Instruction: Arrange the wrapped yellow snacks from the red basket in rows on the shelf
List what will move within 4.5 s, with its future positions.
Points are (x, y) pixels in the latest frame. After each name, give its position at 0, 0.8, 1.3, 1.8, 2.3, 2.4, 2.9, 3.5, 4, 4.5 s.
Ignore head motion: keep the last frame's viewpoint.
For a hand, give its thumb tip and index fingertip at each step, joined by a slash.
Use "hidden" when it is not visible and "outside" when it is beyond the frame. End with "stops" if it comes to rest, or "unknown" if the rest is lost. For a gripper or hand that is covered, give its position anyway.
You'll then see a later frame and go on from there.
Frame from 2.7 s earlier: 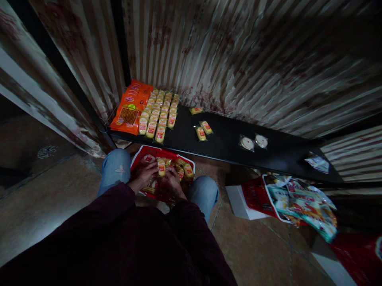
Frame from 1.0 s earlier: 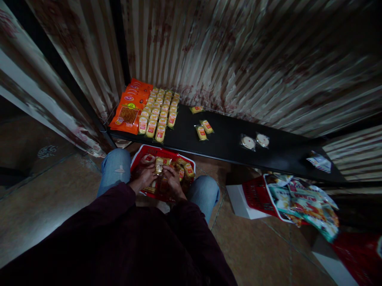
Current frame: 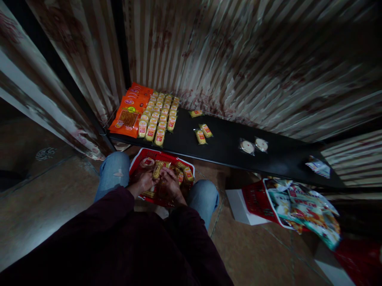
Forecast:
yellow wrapped snack with red label: (158, 170) (161, 169) (161, 168) (164, 171) (167, 168) (168, 167) (173, 158) (177, 137) (175, 130) (173, 129)
right hand: (165, 173)/(163, 169) (165, 173)/(164, 170) (164, 173)/(163, 170) (166, 173)/(166, 170) (168, 172)/(169, 169) (169, 172)/(170, 168) (174, 165)/(176, 158) (177, 143)/(180, 137) (176, 139)/(179, 130) (176, 138)/(176, 130)

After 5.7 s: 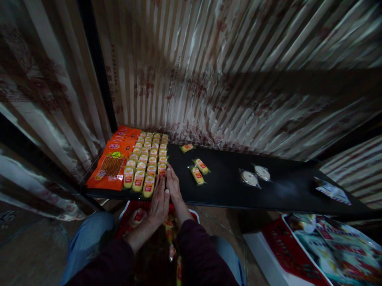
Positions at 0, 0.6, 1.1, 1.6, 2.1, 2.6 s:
left hand: (167, 192)/(165, 177) (166, 201)/(169, 185) (149, 211)/(155, 193) (152, 205)/(156, 189) (153, 206)/(157, 190) (155, 210)/(160, 194)
right hand: (169, 168)/(166, 163) (172, 177)/(170, 171) (165, 182)/(165, 172) (164, 184)/(164, 173) (165, 187)/(164, 173) (166, 193)/(167, 178)

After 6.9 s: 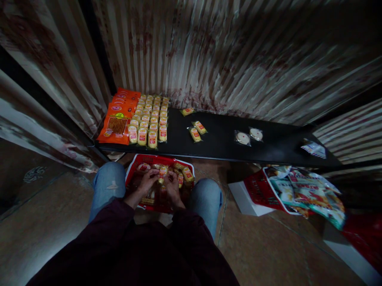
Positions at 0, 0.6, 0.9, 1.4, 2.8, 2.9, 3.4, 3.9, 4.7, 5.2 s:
yellow wrapped snack with red label: (162, 174) (161, 171) (160, 171) (158, 172) (162, 171) (163, 171) (163, 172) (163, 172) (168, 164) (170, 148)
left hand: (160, 176)/(159, 173) (161, 177)/(160, 172) (162, 177)/(161, 171) (158, 174)/(159, 171) (161, 177)/(159, 175) (161, 177)/(159, 175) (161, 177)/(159, 175) (160, 176)/(160, 171) (162, 175)/(165, 163) (163, 160)/(166, 152)
right hand: (165, 175)/(168, 173) (165, 176)/(164, 171) (164, 177)/(163, 170) (164, 175)/(163, 171) (164, 175)/(165, 171) (164, 175)/(165, 171) (166, 175)/(164, 173) (166, 175)/(167, 170) (170, 170)/(170, 162) (171, 155)/(171, 149)

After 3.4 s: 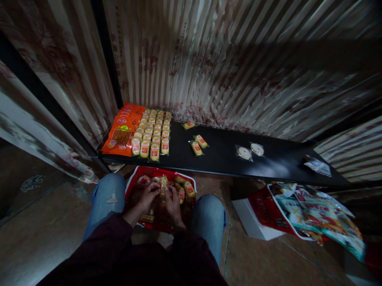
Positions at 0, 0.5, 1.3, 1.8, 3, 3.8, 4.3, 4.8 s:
yellow wrapped snack with red label: (164, 185) (164, 185) (169, 178) (172, 162) (168, 152) (166, 151) stops
left hand: (161, 190)/(160, 188) (161, 190)/(161, 184) (163, 189)/(166, 176) (164, 173)/(167, 165) (163, 159)/(164, 153) stops
right hand: (167, 189)/(165, 187) (167, 189)/(168, 184) (171, 183)/(172, 175) (173, 168)/(172, 162) (169, 154)/(170, 150) (168, 154)/(169, 147) (169, 150)/(171, 144) (168, 149)/(168, 144)

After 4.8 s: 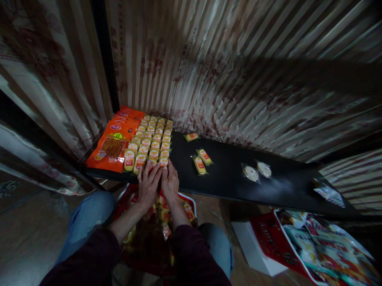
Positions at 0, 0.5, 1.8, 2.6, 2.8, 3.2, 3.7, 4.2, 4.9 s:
left hand: (159, 179)/(164, 169) (160, 181)/(164, 171) (150, 236)/(156, 222) (146, 227)/(151, 217) (143, 224)/(149, 209) (148, 218)/(149, 207) (147, 214)/(150, 212) (147, 216)/(152, 211) (149, 213)/(150, 209)
right hand: (167, 168)/(167, 160) (167, 173)/(169, 163) (156, 227)/(152, 215) (154, 231)/(151, 222) (152, 231)/(149, 223) (154, 229)/(150, 222) (155, 226)/(153, 218) (156, 223)/(155, 216) (157, 222)/(158, 214)

